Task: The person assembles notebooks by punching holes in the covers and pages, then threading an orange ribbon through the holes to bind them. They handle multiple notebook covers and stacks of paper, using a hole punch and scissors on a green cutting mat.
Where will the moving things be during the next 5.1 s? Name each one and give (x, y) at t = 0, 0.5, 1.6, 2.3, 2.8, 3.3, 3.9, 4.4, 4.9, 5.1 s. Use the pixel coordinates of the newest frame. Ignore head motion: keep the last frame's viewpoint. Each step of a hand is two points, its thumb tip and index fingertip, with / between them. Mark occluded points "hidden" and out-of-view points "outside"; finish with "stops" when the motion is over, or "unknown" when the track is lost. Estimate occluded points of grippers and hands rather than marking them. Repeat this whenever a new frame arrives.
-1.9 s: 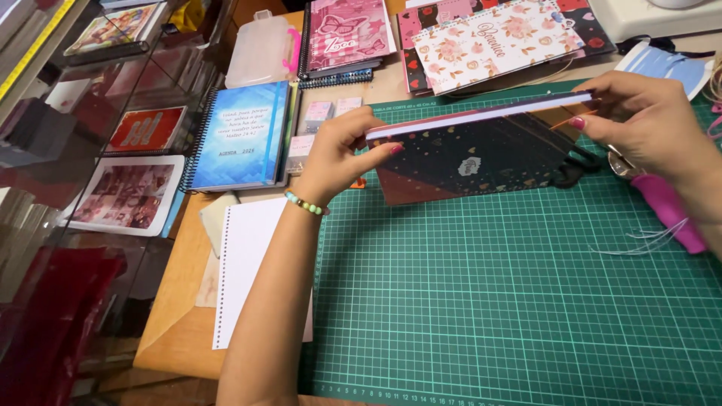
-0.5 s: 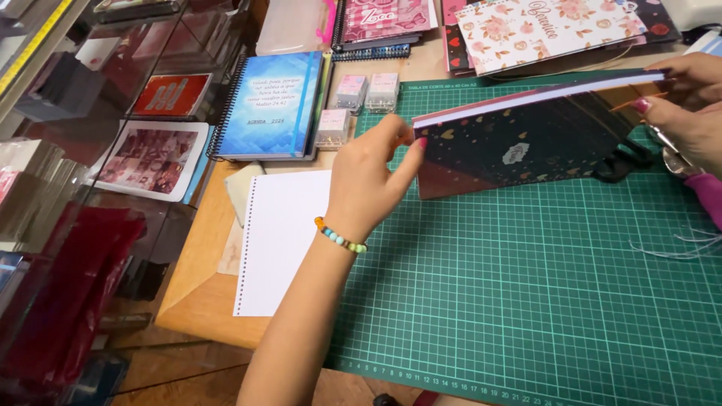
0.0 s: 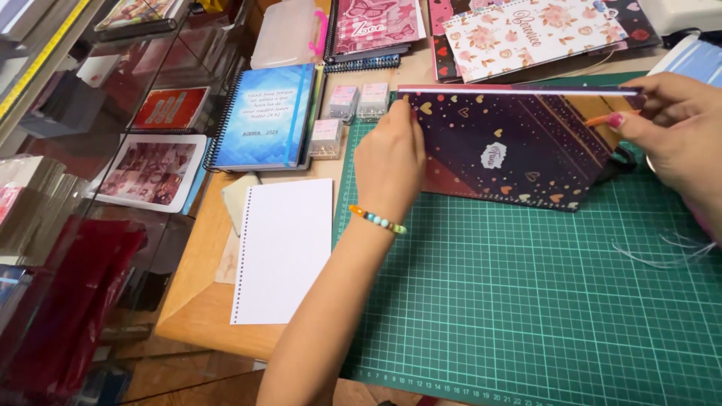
purple notebook with heart-patterned cover: (508, 147) (514, 156) (476, 224) (486, 234) (476, 233) (474, 232) (486, 243) (483, 240) (484, 237) (476, 238)
orange ribbon: (597, 121) (380, 170) (454, 130) (464, 128) (463, 128) (471, 127) (474, 132) (476, 133) (468, 125) (467, 124)
left hand: (413, 117)/(407, 125) (449, 115)/(444, 121) (453, 171)/(451, 180) (473, 181)/(476, 181) (478, 174)/(476, 172) (458, 167)/(463, 158) (465, 180)/(466, 182) (463, 181)/(469, 174) (476, 182)/(474, 185) (461, 183)/(467, 174)
right hand: (609, 115)/(613, 92) (614, 129)/(609, 115) (546, 231)/(544, 237) (549, 250)/(547, 258) (538, 254)/(534, 263) (538, 252)/(525, 258) (538, 253)/(539, 261) (538, 255)/(536, 261) (537, 259)/(531, 265) (537, 257)/(525, 261)

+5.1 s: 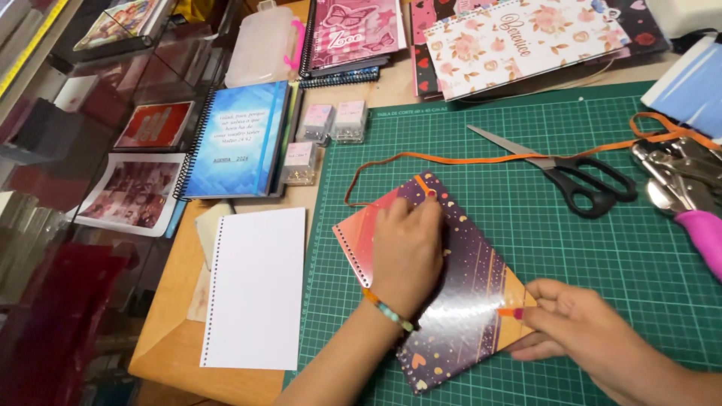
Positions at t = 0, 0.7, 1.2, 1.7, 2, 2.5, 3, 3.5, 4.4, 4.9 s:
purple notebook with heart-patterned cover: (446, 288) (429, 276) (434, 275) (436, 279) (438, 279) (437, 272) (433, 272) (432, 272) (439, 279) (463, 312)
orange ribbon: (434, 159) (450, 163) (454, 166) (459, 168) (449, 166) (456, 163) (452, 172) (450, 178) (467, 176) (461, 180)
left hand: (428, 226)/(435, 216) (391, 163)/(390, 152) (399, 146)/(398, 149) (428, 183)/(424, 189) (427, 194)/(428, 209) (386, 177)/(388, 176) (395, 165)/(419, 170) (386, 172)/(409, 178) (440, 183)/(422, 196) (492, 247)/(486, 240)
right hand: (512, 311)/(501, 312) (516, 312)/(504, 305) (518, 313)/(510, 313) (516, 313)/(509, 315) (518, 309)/(509, 311) (517, 307)/(510, 309) (519, 307)/(511, 309) (519, 310)/(514, 312) (521, 308)/(516, 315) (519, 310)/(521, 316)

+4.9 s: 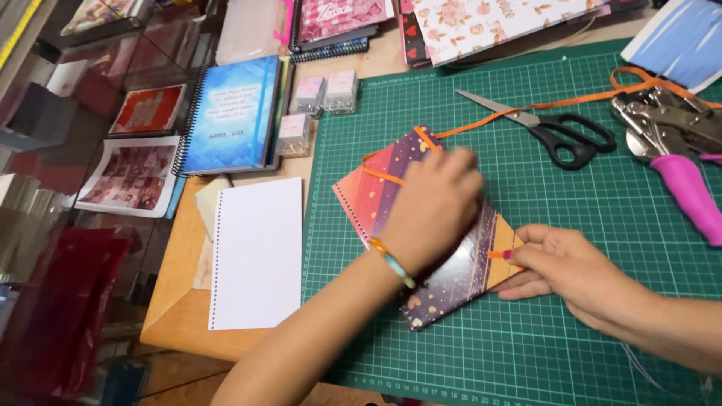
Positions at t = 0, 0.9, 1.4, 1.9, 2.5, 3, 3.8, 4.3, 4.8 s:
purple notebook with heart-patterned cover: (451, 259) (420, 234) (428, 234) (427, 232) (441, 237) (428, 228) stops
orange ribbon: (447, 134) (426, 138) (442, 135) (440, 135) (440, 132) (434, 133) (445, 134) (437, 134) (444, 133)
left hand: (477, 196)/(471, 190) (379, 136)/(363, 131) (412, 153)/(396, 156) (415, 140)/(412, 149) (449, 168)/(442, 177) (449, 163)/(430, 177) (435, 149)/(420, 160) (407, 153)/(404, 163) (415, 156)/(422, 174)

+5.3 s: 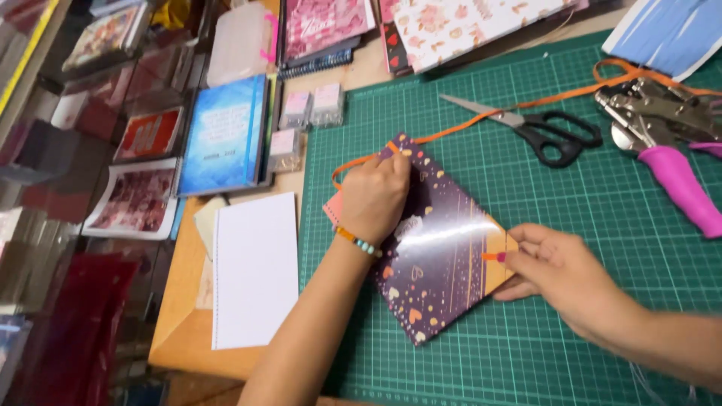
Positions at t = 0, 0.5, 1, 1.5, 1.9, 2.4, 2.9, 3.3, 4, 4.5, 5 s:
orange ribbon: (424, 140) (417, 137) (417, 139) (415, 138) (420, 136) (417, 139) (421, 135) (413, 140) stops
left hand: (392, 167)/(396, 175) (394, 159)/(395, 169) (385, 166)/(383, 182) (396, 148)/(396, 156) (399, 151)/(399, 158) (388, 184)/(399, 189) (398, 169)/(396, 173) (401, 173)/(390, 184) (399, 172)/(392, 188) (403, 173)/(395, 188) (397, 184)/(406, 179)
right hand: (498, 257)/(489, 252) (498, 265)/(482, 256) (497, 261)/(481, 256) (495, 261)/(478, 256) (499, 259)/(482, 252) (497, 261)/(482, 257) (496, 262)/(480, 259) (504, 262)/(488, 262) (514, 264)/(496, 257) (509, 262)/(491, 255) (506, 258)/(491, 256)

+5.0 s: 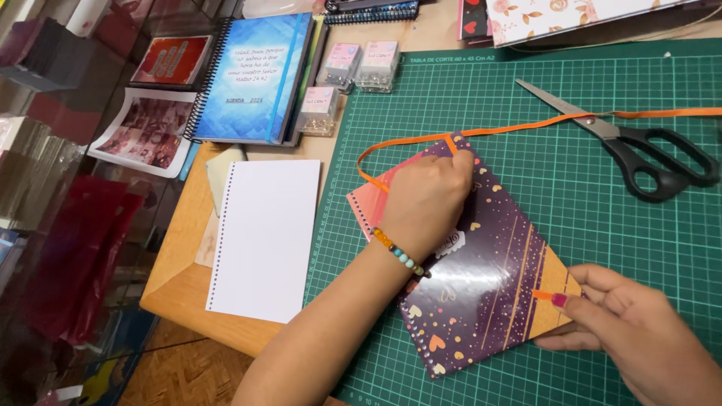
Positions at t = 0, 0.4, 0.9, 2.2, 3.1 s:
orange ribbon: (474, 133) (476, 133) (477, 132) (485, 135) (406, 152)
black-handled scissors: (619, 134) (619, 134) (619, 134) (619, 134) (613, 160)
left hand: (442, 178)/(454, 176) (446, 177)/(458, 182) (455, 161)/(445, 176) (440, 117)/(432, 134) outside
right hand: (557, 295)/(536, 287) (559, 295)/(535, 288) (553, 294)/(534, 292) (533, 263)/(598, 288) (642, 205)/(656, 194)

